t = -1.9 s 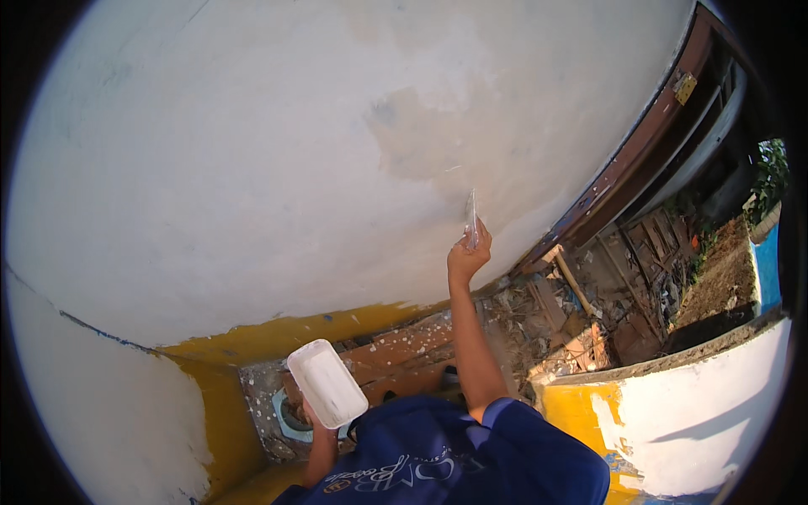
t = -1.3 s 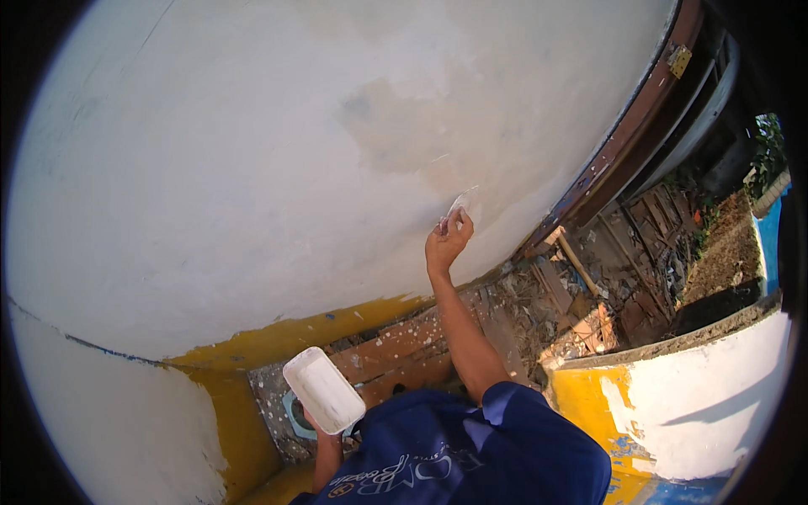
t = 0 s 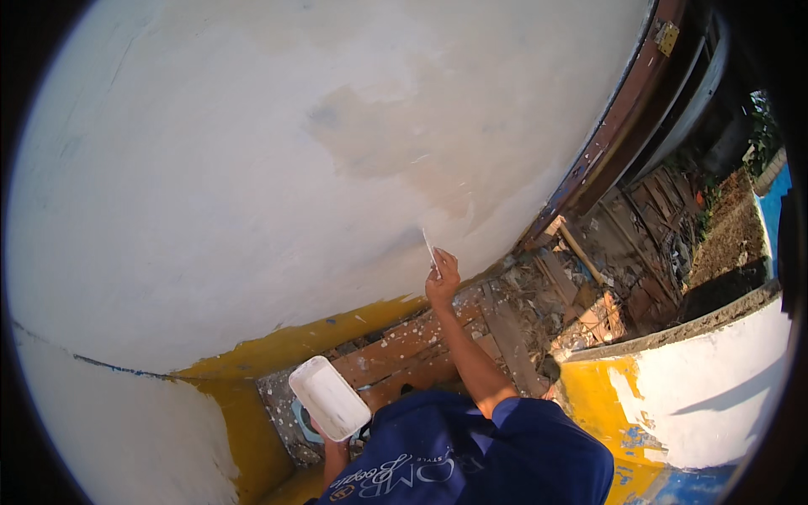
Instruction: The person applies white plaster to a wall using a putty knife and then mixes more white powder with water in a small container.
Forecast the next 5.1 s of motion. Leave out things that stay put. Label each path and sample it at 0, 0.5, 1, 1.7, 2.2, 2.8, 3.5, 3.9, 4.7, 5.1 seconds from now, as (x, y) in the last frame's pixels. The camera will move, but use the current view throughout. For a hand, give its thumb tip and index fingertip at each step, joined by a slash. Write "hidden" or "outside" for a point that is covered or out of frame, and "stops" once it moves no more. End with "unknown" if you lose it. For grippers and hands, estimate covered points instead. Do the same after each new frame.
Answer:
plaster-coated putty knife with red handle: (431, 252) (421, 251) (432, 254) (448, 244) (413, 251) (403, 249) (409, 231) (413, 224) (412, 239) (449, 186)
right hand: (444, 260)/(444, 241) (433, 263)/(430, 244) (444, 260)/(445, 242) (452, 254)/(452, 235) (422, 263)/(419, 242) (414, 262)/(410, 239) (414, 246)/(410, 223) (415, 241)/(413, 219) (417, 249)/(412, 227) (446, 212)/(448, 182)

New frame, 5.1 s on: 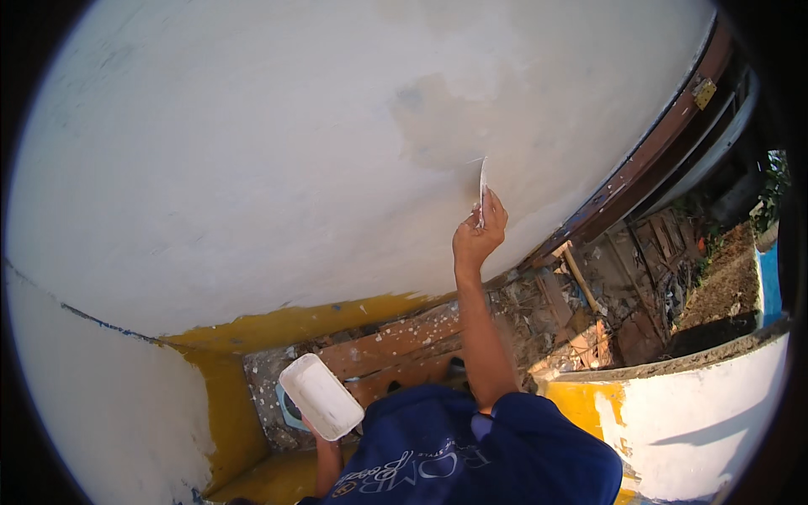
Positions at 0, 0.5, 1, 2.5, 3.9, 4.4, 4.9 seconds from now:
plaster-coated putty knife with red handle: (482, 192) (457, 207) (475, 213) (475, 208) (472, 183) (549, 179) (430, 236)
white rectangular plastic container: (321, 396) (327, 381) stops
left hand: (301, 402)/(318, 378) (304, 389)/(326, 363) (301, 396)/(323, 369) (299, 392)/(318, 367) (297, 391)/(321, 369) stops
right hand: (474, 217)/(482, 189) (440, 233)/(452, 206) (467, 228)/(477, 210) (459, 224)/(470, 201) (474, 206)/(478, 179) (534, 194)/(545, 175) (439, 253)/(437, 231)

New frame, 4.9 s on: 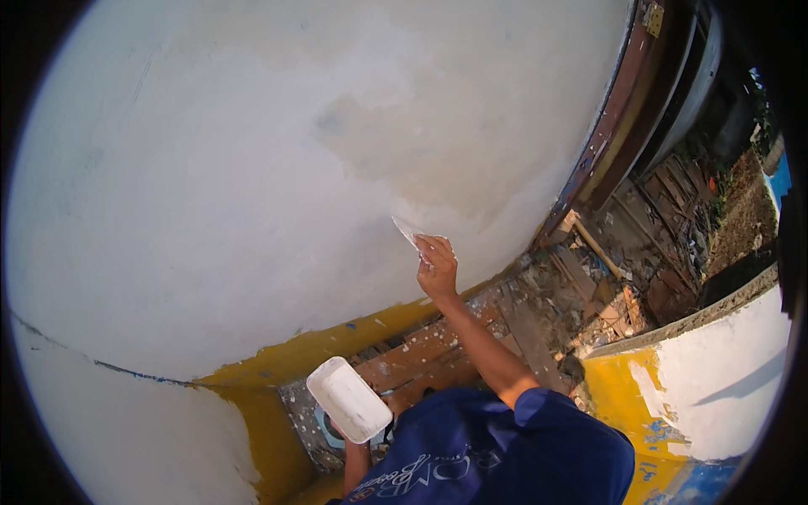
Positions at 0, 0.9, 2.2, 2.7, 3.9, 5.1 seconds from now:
plaster-coated putty knife with red handle: (415, 240) (522, 166) (411, 248) (465, 219) (450, 260) (474, 252)
white rectangular plastic container: (348, 399) hidden (345, 398) (350, 399) (376, 407) (371, 409)
right hand: (429, 254)/(420, 233) (515, 180)/(519, 162) (418, 259)/(411, 241) (459, 238)/(466, 222) (461, 266)/(461, 249) (472, 266)/(472, 246)

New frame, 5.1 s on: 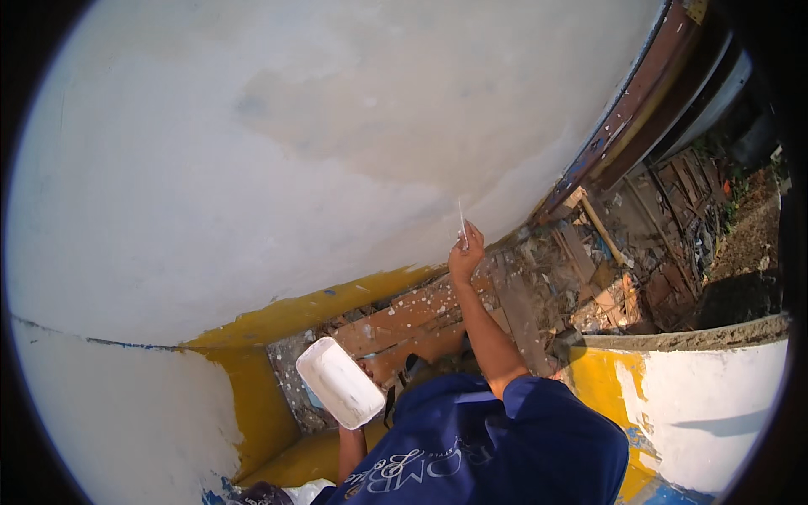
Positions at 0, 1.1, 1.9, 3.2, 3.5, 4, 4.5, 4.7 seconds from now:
plaster-coated putty knife with red handle: (463, 226) (443, 236) (492, 189) (469, 215) (524, 163) (537, 159) (422, 226) (507, 182)
right hand: (459, 240)/(461, 219) (450, 246)/(450, 228) (494, 207)/(497, 184) (470, 227)/(471, 208) (518, 182)/(522, 160) (527, 176)/(534, 155) (439, 240)/(435, 217) (501, 199)/(506, 178)

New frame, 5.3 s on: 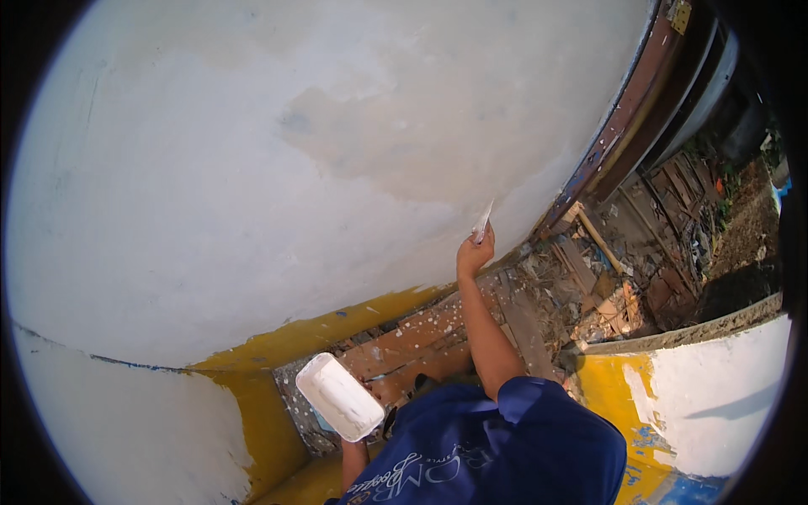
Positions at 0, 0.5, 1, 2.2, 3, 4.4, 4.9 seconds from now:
plaster-coated putty knife with red handle: (484, 223) (494, 221) (488, 219) (457, 223) (475, 199) (594, 90) (539, 53)
right hand: (467, 237)/(475, 222) (485, 235)/(490, 219) (480, 238)/(484, 218) (460, 237)/(463, 217) (490, 203)/(490, 184) (583, 110)/(588, 98) (528, 86)/(529, 61)

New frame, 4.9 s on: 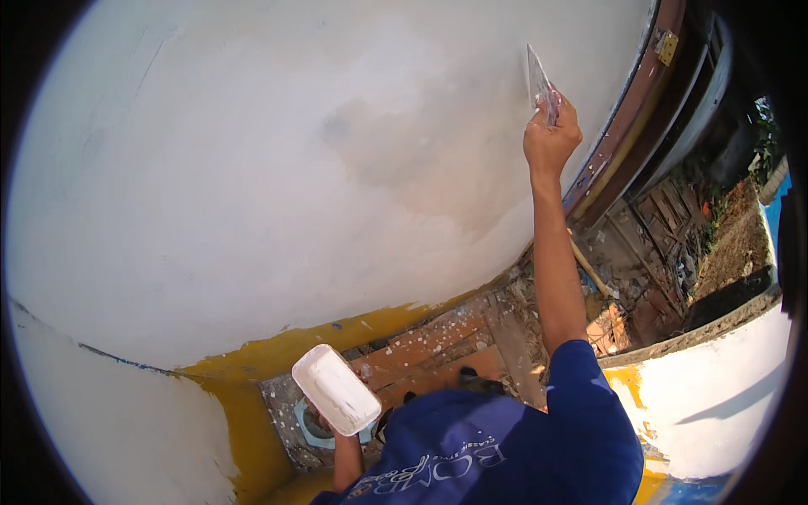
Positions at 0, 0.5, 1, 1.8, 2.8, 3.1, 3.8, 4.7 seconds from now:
plaster-coated putty knife with red handle: (542, 87) (435, 192) (422, 222) (371, 234) (378, 239) (468, 167) (404, 200) (425, 200)
left hand: (313, 396)/(338, 371) (318, 391)/(340, 365) (321, 381)/(342, 364) (321, 384)/(342, 366) (309, 401)/(332, 373) (314, 403)/(336, 378) (315, 390)/(339, 368) (317, 395)/(339, 374)
right hand: (530, 115)/(533, 94) (441, 219)/(434, 188) (414, 249)/(409, 222) (379, 262)/(369, 232) (393, 257)/(386, 228) (461, 198)/(462, 165) (412, 231)/(403, 196) (415, 232)/(417, 201)

